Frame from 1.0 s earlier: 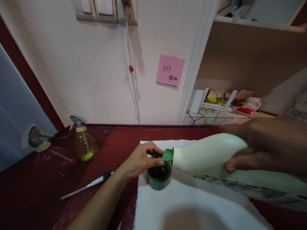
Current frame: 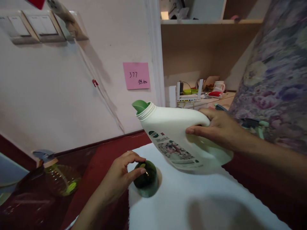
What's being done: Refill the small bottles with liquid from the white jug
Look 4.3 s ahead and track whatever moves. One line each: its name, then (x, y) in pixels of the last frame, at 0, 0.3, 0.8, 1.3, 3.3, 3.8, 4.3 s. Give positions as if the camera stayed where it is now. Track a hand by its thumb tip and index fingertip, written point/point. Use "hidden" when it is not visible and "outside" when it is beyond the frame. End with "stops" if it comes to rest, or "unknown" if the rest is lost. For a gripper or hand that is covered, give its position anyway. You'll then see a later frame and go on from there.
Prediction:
white detergent jug: (182, 139) (170, 137) (168, 142) (171, 140) stops
black pump head with tube: (91, 208) (91, 208) (91, 208) (91, 208) (135, 154) (138, 163) (141, 162)
left hand: (146, 166)/(147, 163) (144, 168)/(146, 163) (131, 156)/(130, 161) (112, 141)/(106, 155) (139, 157)/(131, 150) (145, 168)/(138, 159) (145, 169)/(141, 160)
right hand: (184, 130)/(191, 125) (178, 131)/(184, 131) (178, 138)/(181, 136) outside/(155, 219) unknown

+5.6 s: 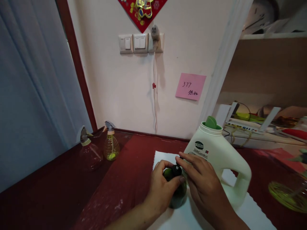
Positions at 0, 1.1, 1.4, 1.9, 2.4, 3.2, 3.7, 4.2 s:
left hand: (181, 178)/(175, 169) (182, 178)/(176, 162) (179, 174)/(178, 165) (182, 176)/(178, 166) (181, 175)/(176, 166) (179, 176)/(177, 168) (181, 176)/(178, 166) (168, 163)/(175, 161)
right hand: (189, 171)/(176, 159) (191, 172)/(177, 159) (190, 171)/(177, 160) (189, 172)/(176, 160) (189, 172)/(176, 160) (190, 171)/(177, 159) (190, 172)/(176, 159) (198, 164)/(191, 149)

